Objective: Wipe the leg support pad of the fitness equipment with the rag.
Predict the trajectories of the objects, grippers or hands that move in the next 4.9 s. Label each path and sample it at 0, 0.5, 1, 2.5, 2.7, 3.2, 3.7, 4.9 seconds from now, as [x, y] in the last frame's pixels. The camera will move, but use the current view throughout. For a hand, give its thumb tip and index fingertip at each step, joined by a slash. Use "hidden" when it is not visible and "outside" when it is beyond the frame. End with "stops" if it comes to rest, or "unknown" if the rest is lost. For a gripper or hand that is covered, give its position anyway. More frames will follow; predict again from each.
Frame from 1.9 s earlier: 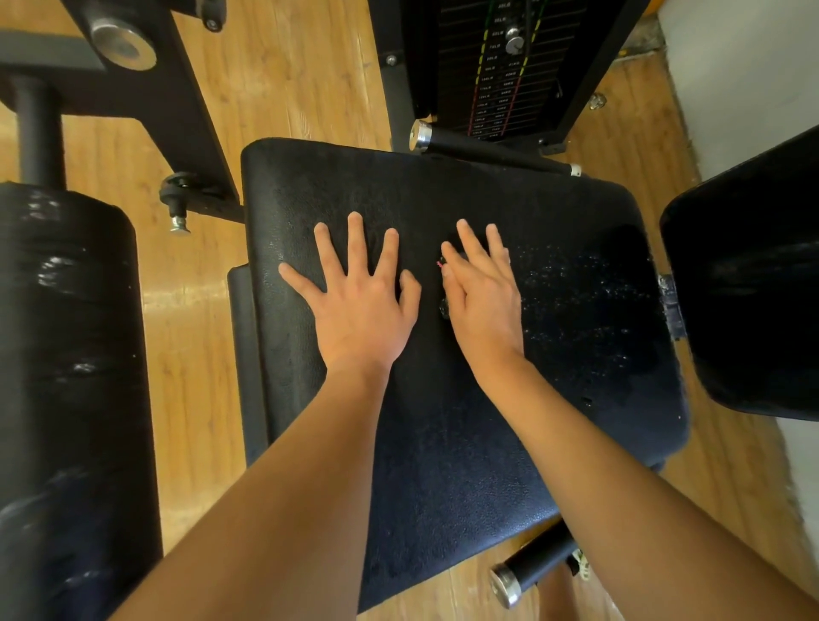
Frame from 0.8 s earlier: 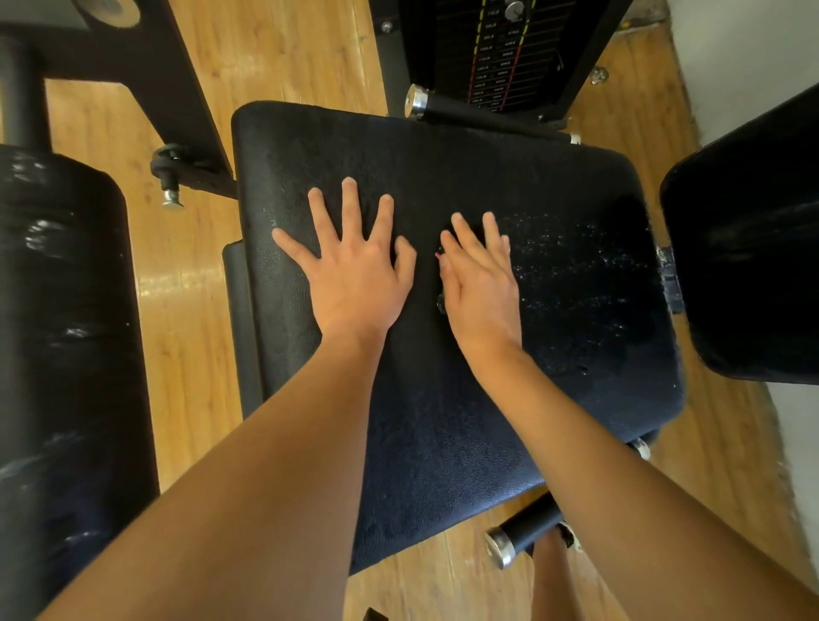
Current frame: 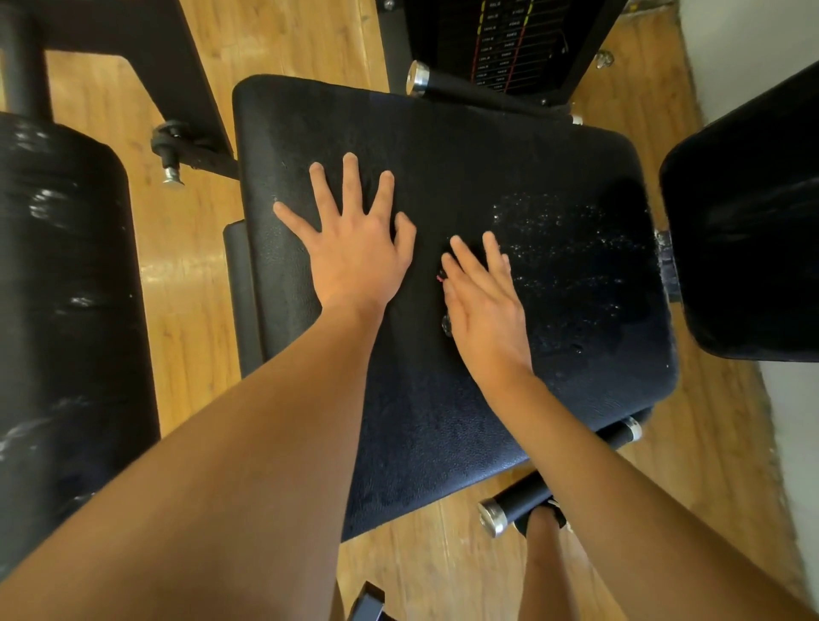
small dark rag: [459, 307] [460, 318] [466, 391] [480, 424] [480, 347] [475, 138] [480, 165] [481, 216]
right hand: [455, 284]/[454, 257] [455, 294]/[454, 270] [462, 368]/[456, 338] [468, 401]/[456, 380] [469, 325]/[458, 306] [469, 112]/[463, 102] [475, 143]/[472, 119] [478, 195]/[475, 168]

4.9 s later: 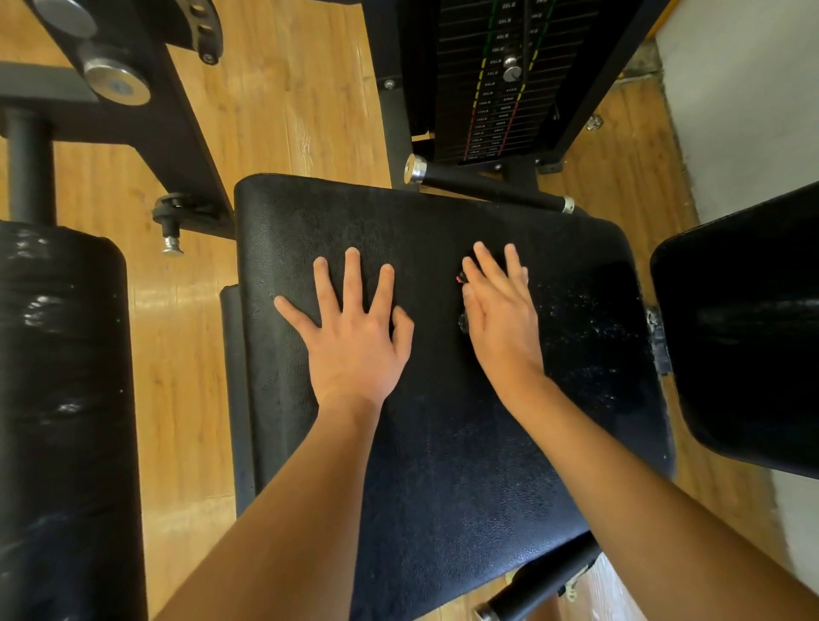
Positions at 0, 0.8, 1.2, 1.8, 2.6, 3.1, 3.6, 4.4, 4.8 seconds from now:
small dark rag: [476, 306] [470, 289] [471, 317] [472, 331] [477, 384] [479, 398] [480, 409] [481, 406] [486, 439]
left hand: [394, 307]/[382, 267] [394, 306]/[381, 266] [395, 306]/[383, 266] [394, 304]/[383, 265] [394, 304]/[382, 263] [396, 304]/[383, 263] [409, 369]/[400, 316] [404, 372]/[394, 323] [405, 372]/[395, 322]
right hand: [473, 287]/[470, 259] [466, 268]/[466, 239] [469, 296]/[468, 265] [469, 311]/[471, 280] [471, 362]/[472, 334] [476, 376]/[475, 345] [476, 389]/[477, 359] [476, 385]/[480, 354] [480, 416]/[483, 383]

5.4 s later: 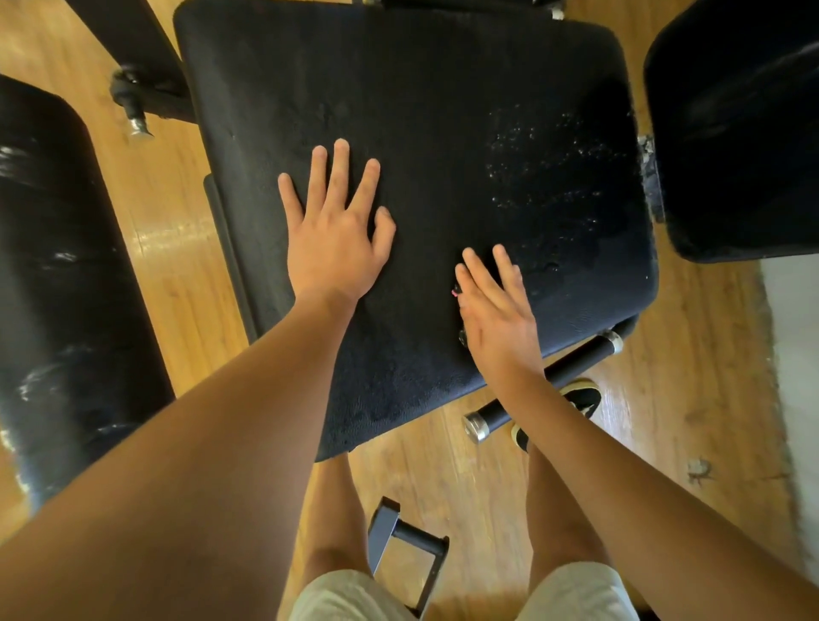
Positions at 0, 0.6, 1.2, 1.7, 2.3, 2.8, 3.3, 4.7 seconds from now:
small dark rag: [475, 320] [475, 326] [486, 354] [474, 203] [454, 49] [453, 61] [453, 76] [457, 136]
right hand: [471, 300]/[466, 269] [472, 303]/[470, 274] [482, 339]/[475, 304] [466, 185]/[460, 160] [445, 15]/outside [446, 30]/[441, 2] [442, 42]/[438, 8] [451, 116]/[444, 69]

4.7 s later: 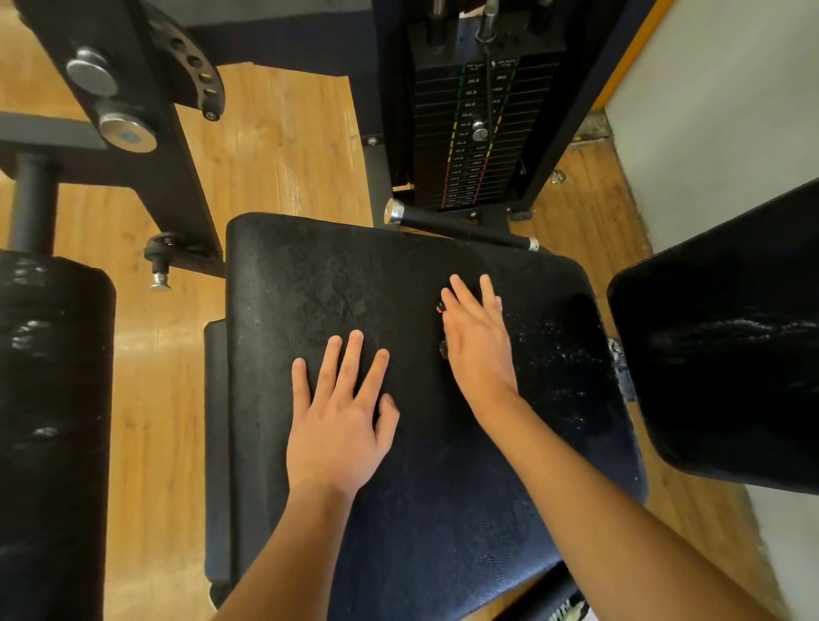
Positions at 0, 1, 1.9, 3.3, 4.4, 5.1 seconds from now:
small dark rag: [457, 333] [454, 341] [471, 436] [470, 511] [480, 554] [498, 479]
left hand: [382, 395]/[374, 351] [383, 390]/[376, 349] [384, 391]/[376, 347] [382, 390]/[375, 346] [384, 389]/[376, 347] [422, 347]/[400, 300]
right hand: [453, 318]/[449, 281] [450, 317]/[447, 291] [464, 415]/[459, 386] [462, 483]/[454, 454] [471, 527]/[460, 496] [491, 458]/[482, 434]

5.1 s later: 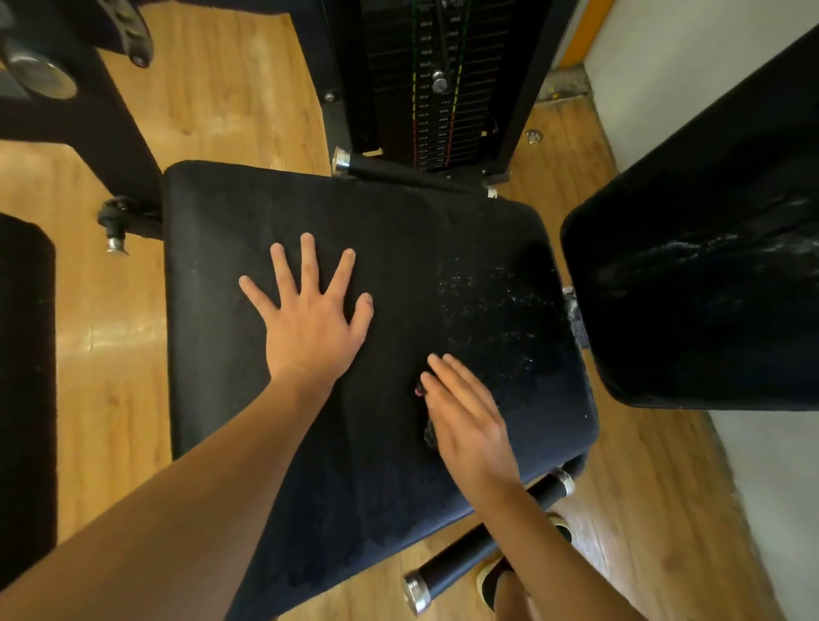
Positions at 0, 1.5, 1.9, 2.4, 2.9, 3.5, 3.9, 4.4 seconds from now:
small dark rag: [442, 417] [432, 217] [436, 257] [427, 260] [430, 287] [431, 299] [424, 261] [422, 265]
right hand: [434, 397]/[427, 376] [425, 196]/[421, 182] [428, 237]/[424, 222] [419, 238]/[412, 224] [423, 266]/[416, 248] [421, 280]/[412, 262] [413, 241]/[404, 221] [410, 244]/[401, 224]

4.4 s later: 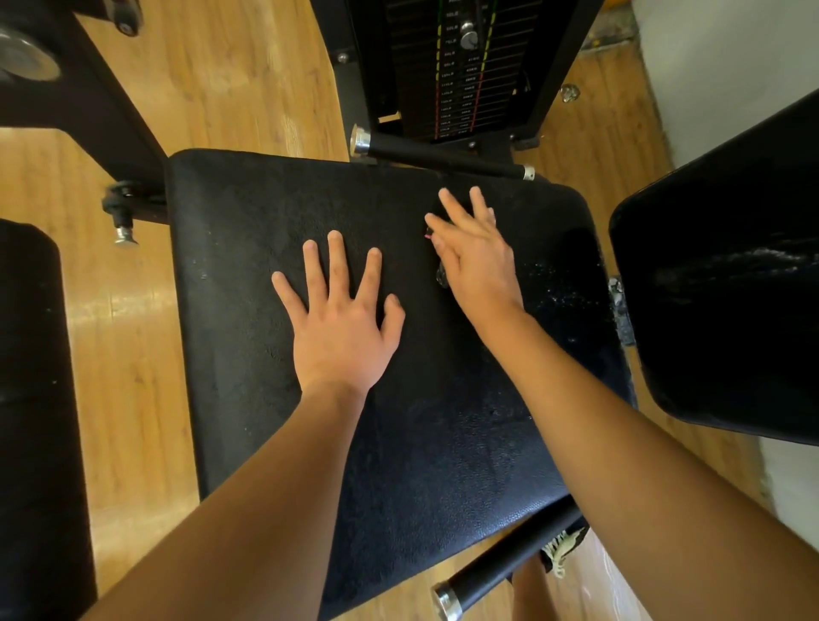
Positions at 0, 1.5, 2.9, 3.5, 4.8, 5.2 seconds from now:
small dark rag: [453, 261] [461, 350] [458, 331] [459, 341] [476, 421] [473, 394]
right hand: [441, 237]/[430, 214] [450, 332]/[439, 306] [448, 313]/[443, 289] [454, 320]/[454, 297] [467, 396]/[458, 373] [464, 369]/[457, 346]

